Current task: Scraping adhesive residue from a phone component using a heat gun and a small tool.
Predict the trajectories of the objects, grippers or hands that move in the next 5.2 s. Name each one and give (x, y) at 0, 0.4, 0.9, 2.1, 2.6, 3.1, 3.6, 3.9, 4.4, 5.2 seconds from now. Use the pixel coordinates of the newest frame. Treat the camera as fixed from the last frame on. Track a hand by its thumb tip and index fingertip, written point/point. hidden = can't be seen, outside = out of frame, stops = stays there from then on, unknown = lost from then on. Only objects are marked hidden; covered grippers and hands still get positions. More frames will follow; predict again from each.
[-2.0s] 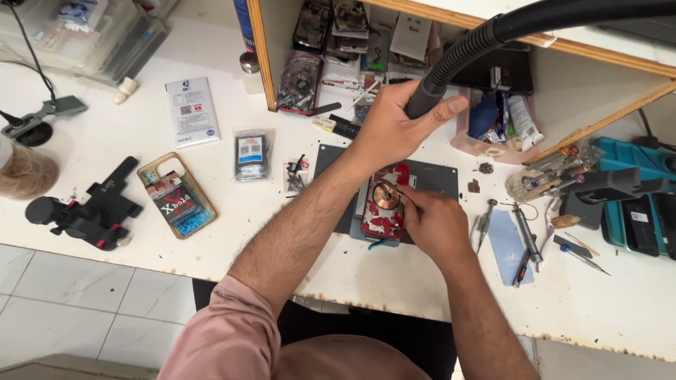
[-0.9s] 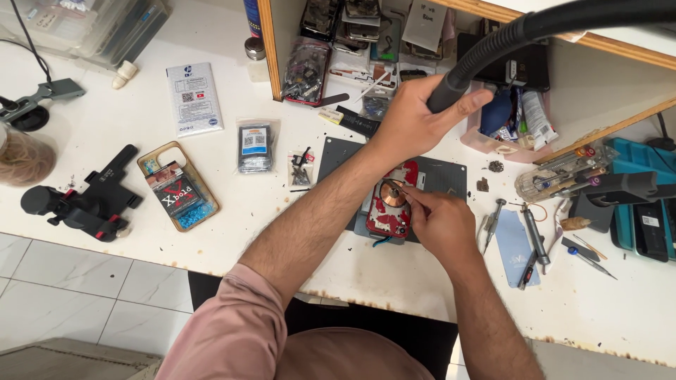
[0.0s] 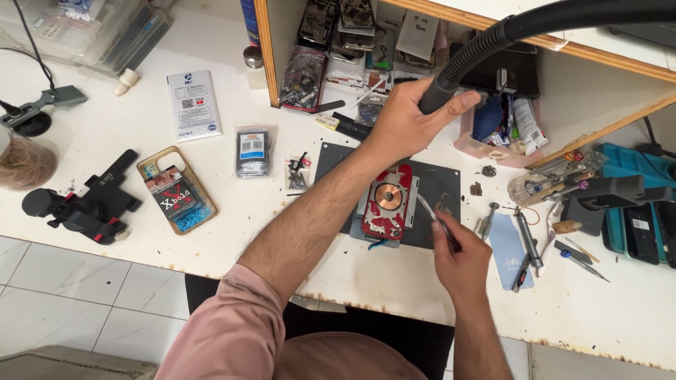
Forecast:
black heat gun with hose: (433, 99) (431, 99) (436, 107) (448, 97) (448, 99) (450, 100) (439, 106) (439, 111) (447, 101) (444, 103)
small scraper knife: (438, 223) (447, 246) (432, 265) stops
left hand: (469, 96)/(438, 122) (469, 104)/(432, 120) (474, 112)/(435, 126) (485, 101)/(445, 118) (488, 103)/(445, 118) (490, 105)/(449, 120) (479, 110)/(433, 123) (479, 116)/(435, 127) (485, 105)/(445, 121) (482, 108)/(455, 119)
right hand: (437, 225)/(438, 212) (443, 252)/(447, 238) (429, 269)/(430, 257) stops

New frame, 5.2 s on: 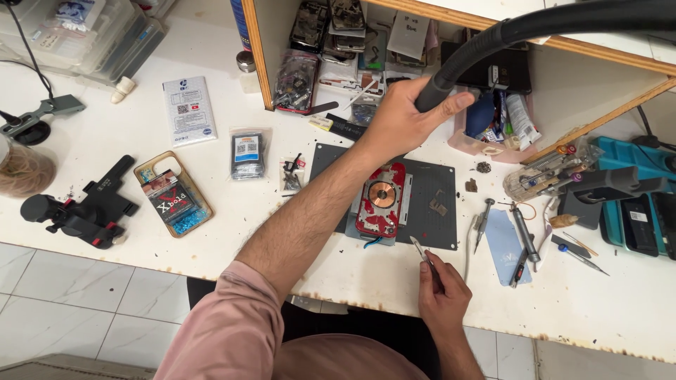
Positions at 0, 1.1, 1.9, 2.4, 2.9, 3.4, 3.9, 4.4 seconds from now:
black heat gun with hose: (429, 98) (425, 101) (426, 101) (422, 103) (420, 114) (480, 141) (570, 159) hidden
small scraper knife: (428, 262) (426, 262) (427, 263) (428, 262) (441, 258) (534, 183) (675, 200) hidden
left hand: (465, 101)/(440, 113) (460, 103)/(427, 119) (458, 104)/(434, 117) (457, 108)/(420, 122) (458, 117)/(418, 130) (500, 149)/(496, 138) (448, 182)/(453, 150) (319, 197)/(325, 195)
right hand: (424, 266)/(427, 254) (424, 266)/(425, 253) (424, 266)/(426, 253) (424, 265)/(425, 253) (438, 263)/(440, 251) (478, 169)/(525, 181) (569, 162)/(625, 196) unknown

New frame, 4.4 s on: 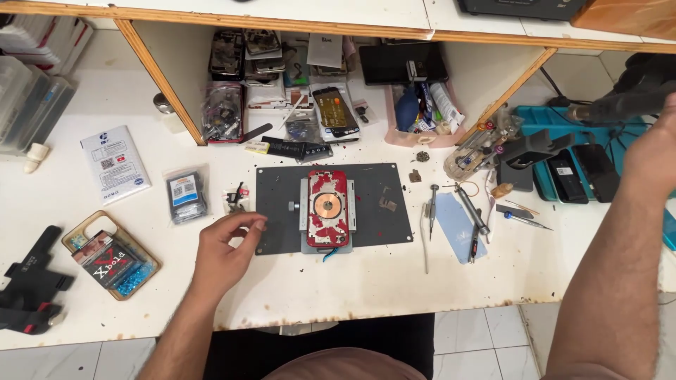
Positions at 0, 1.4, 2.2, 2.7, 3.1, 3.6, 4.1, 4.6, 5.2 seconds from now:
small scraper knife: hidden (425, 195) (353, 202) (336, 204) stops
left hand: (260, 223)/(266, 220) (287, 206)/(287, 207) (302, 207)/(304, 208) (304, 212)/(303, 210) (305, 211)/(305, 208) (306, 212)/(306, 209) (306, 211)/(306, 209) (306, 211)/(303, 198) (307, 211)/(305, 199)

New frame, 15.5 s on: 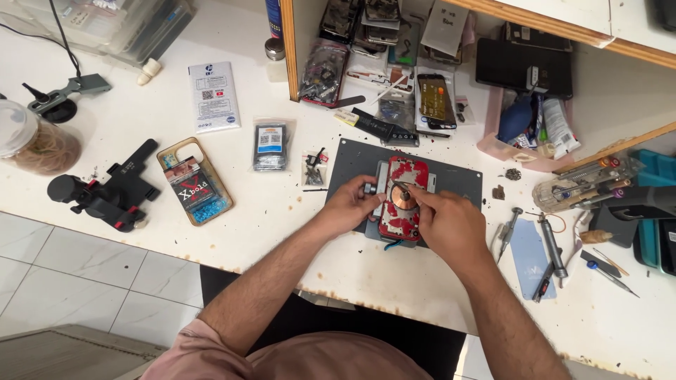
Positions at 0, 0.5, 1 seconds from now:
small scraper knife: (416, 195) (412, 199) (513, 242)
left hand: (381, 197)/(377, 184) (381, 198)/(379, 187) (367, 189)/(356, 172)
right hand: (427, 205)/(411, 190) (426, 211)/(410, 194) (515, 250)/(517, 236)

